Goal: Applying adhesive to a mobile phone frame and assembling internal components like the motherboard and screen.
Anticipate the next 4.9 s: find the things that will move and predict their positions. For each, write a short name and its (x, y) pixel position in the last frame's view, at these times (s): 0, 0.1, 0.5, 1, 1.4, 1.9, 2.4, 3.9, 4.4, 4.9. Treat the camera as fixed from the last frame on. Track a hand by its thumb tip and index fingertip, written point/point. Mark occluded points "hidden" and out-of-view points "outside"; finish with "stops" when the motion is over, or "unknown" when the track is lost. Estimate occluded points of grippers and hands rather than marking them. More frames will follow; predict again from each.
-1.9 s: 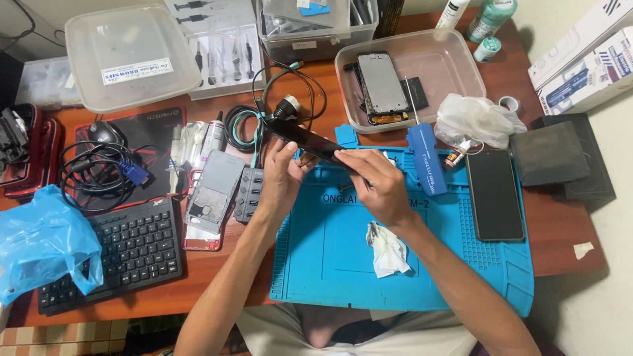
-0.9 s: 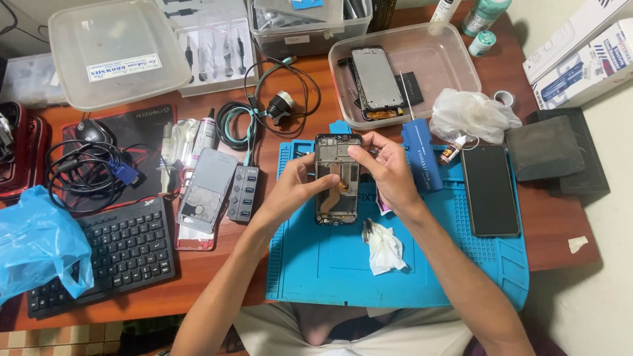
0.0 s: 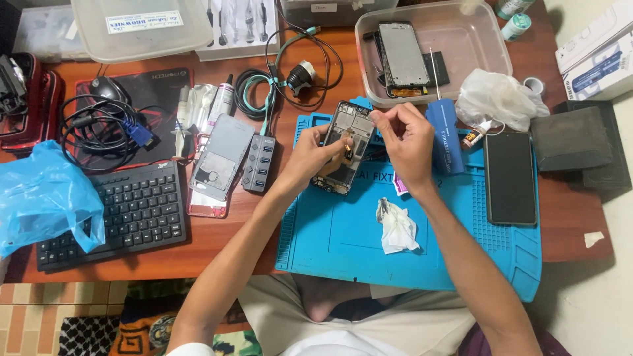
phone screen and frame assembly: (344, 147) (343, 149) (301, 150) (197, 171) (173, 178) (177, 184) (171, 177) (299, 110) (336, 135) (341, 138)
grey phone back cover: (222, 156) (222, 156) (222, 156) (240, 148) (295, 128) (294, 119) stops
red phone housing with battery: (208, 201) (208, 201) (208, 201) (208, 201) (208, 201) (208, 201) (202, 177) (328, 139) (327, 116) (327, 116)
phone motherboard: hidden hidden hidden hidden (209, 155) (207, 150) (205, 144) (334, 106) (354, 94) (355, 99)
left hand: (351, 145)/(352, 143) (353, 141)/(353, 141) (312, 136)/(307, 139) (200, 160)/(197, 161) (171, 165)/(174, 166) (184, 174)/(184, 173) (172, 168)/(175, 160) (309, 96)/(286, 75) (345, 135)/(342, 110) (347, 130)/(346, 104)
right hand: (374, 110)/(374, 121) (368, 114)/(372, 115) (327, 109)/(321, 105) (251, 137)/(264, 125) (286, 78)/(282, 88) (225, 147)/(235, 132) (218, 155)/(220, 131) (343, 116)/(347, 112) (370, 99)/(375, 97) (363, 106)/(367, 102)

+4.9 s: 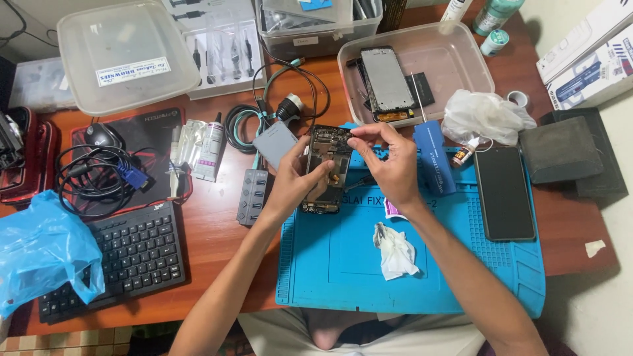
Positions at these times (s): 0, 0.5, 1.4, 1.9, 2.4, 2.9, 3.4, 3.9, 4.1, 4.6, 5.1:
phone screen and frame assembly: (326, 170) (334, 172) (337, 175) (331, 177) (335, 178) (329, 179) (311, 161) (259, 142) (254, 141) (252, 142) (259, 146)
red phone housing with battery: (312, 149) (312, 149) (312, 149) (312, 149) (312, 149) (312, 149) (312, 149) (317, 174) (315, 174) (308, 215) (306, 231)
phone motherboard: (333, 138) (341, 142) (341, 145) (331, 145) (336, 146) (329, 148) (303, 130) (244, 114) (239, 113) (240, 113) (247, 117)
left hand: (332, 162)/(330, 135) (339, 161)/(339, 139) (335, 158)/(341, 137) (327, 151)/(332, 135) (334, 158)/(337, 143) (334, 160)/(335, 143) (306, 142)/(305, 137) (252, 122)/(250, 116) (250, 121)/(247, 116) (249, 120)/(247, 117) (253, 124)/(251, 121)
right hand: (346, 138)/(349, 134) (352, 138)/(357, 134) (353, 139)/(357, 135) (345, 142)/(350, 130) (345, 150)/(348, 151) (342, 152)/(341, 152) (355, 141)/(352, 124) (334, 141)/(331, 130) (329, 152)/(330, 136) (315, 198)/(323, 171) (335, 155)/(336, 152)

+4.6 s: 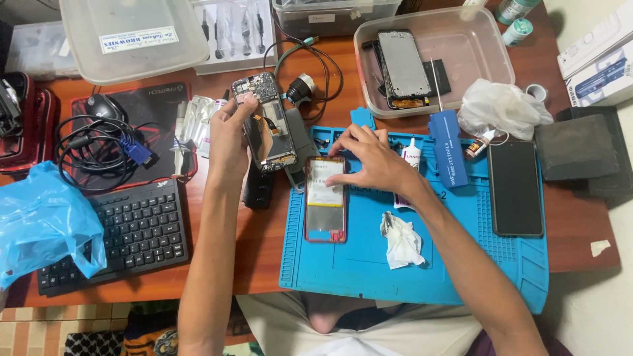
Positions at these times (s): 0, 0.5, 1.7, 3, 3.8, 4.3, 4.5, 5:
phone screen and frame assembly: (264, 122) (270, 126) (289, 137) (326, 169) (331, 175) stops
red phone housing with battery: (325, 199) (334, 215) stops
phone motherboard: (256, 89) (263, 93) (289, 104) (341, 141) (347, 146) stops
left hand: (262, 98)/(259, 95) (265, 103)/(263, 100) (288, 111)/(284, 103) (342, 150)/(348, 140) (355, 157)/(359, 142) (353, 157)/(359, 148) (351, 157)/(356, 150) (354, 160)/(354, 159)
right hand: (325, 183)/(333, 156) (346, 141)/(348, 138) (350, 138)/(353, 139) (357, 136)/(355, 133) (351, 139)/(347, 137) (348, 144)/(348, 136) stops

